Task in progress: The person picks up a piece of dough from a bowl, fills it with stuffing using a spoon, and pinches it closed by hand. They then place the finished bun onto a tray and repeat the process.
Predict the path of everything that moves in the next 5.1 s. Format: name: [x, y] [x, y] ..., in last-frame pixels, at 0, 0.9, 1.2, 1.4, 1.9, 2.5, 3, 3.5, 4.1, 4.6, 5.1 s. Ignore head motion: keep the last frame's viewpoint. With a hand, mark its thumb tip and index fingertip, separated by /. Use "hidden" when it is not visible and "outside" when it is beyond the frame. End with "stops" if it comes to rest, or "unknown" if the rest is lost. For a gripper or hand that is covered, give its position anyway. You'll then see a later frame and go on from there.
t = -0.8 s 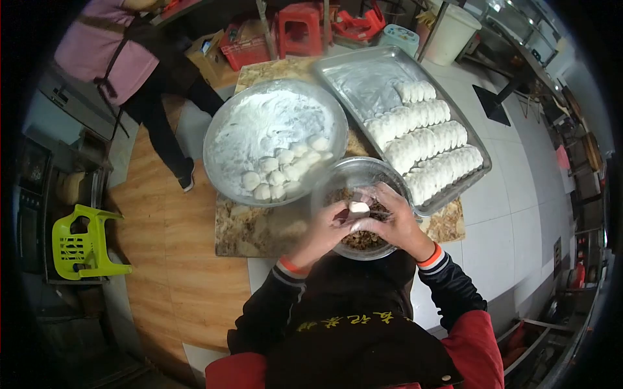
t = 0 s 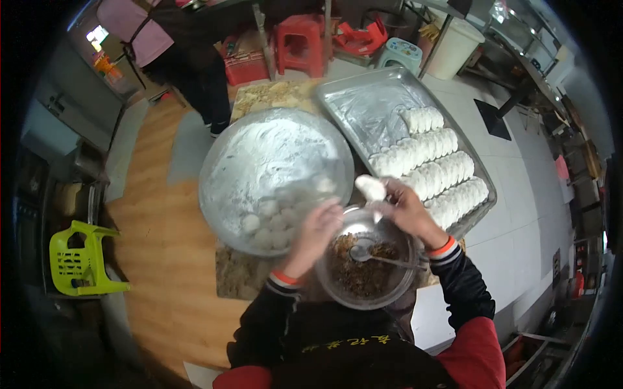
white crescent dumpling: [370, 189] [402, 120] stops
round white piece of dough: [324, 184] [311, 175] [350, 226] [359, 240] [365, 267] stops
left hand: [342, 216]/[339, 201] [312, 173]/[319, 170] [352, 235]/[348, 196] [361, 254]/[361, 231] [363, 279]/[362, 265] [364, 276]/[367, 265] [362, 269]/[371, 262] [359, 267]/[361, 260] [363, 266]/[368, 260] [359, 264]/[363, 260] [360, 261]/[367, 260]
right hand: [372, 206]/[369, 186] [397, 126]/[403, 113] [362, 236]/[357, 216] [369, 248]/[365, 234] [372, 274]/[373, 262] [368, 268]/[367, 255] [367, 265]/[367, 253] [370, 269]/[365, 255] [368, 267]/[363, 257] stops

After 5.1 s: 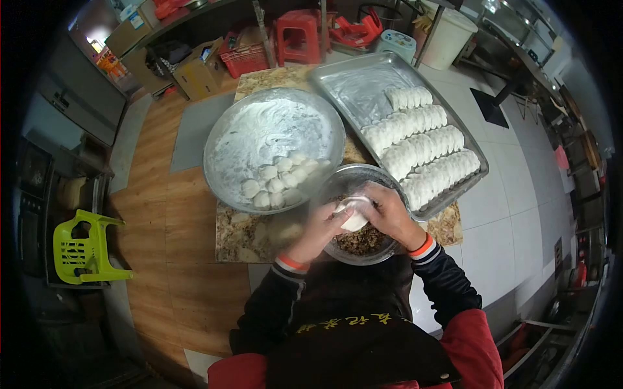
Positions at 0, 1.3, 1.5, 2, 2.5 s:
round white piece of dough: [352, 214] [322, 191] [301, 183] [314, 210] [313, 210]
metal spoon: hidden [371, 217] [371, 218] [384, 223] [386, 225]
left hand: [350, 208]/[357, 209] [317, 187]/[327, 177] [289, 173]/[303, 163] [311, 212]/[317, 199] [302, 203]/[314, 195]
right hand: [357, 210]/[351, 199] [375, 198]/[373, 189] [391, 225]/[388, 219] [400, 226]/[394, 222] [416, 230]/[413, 228]

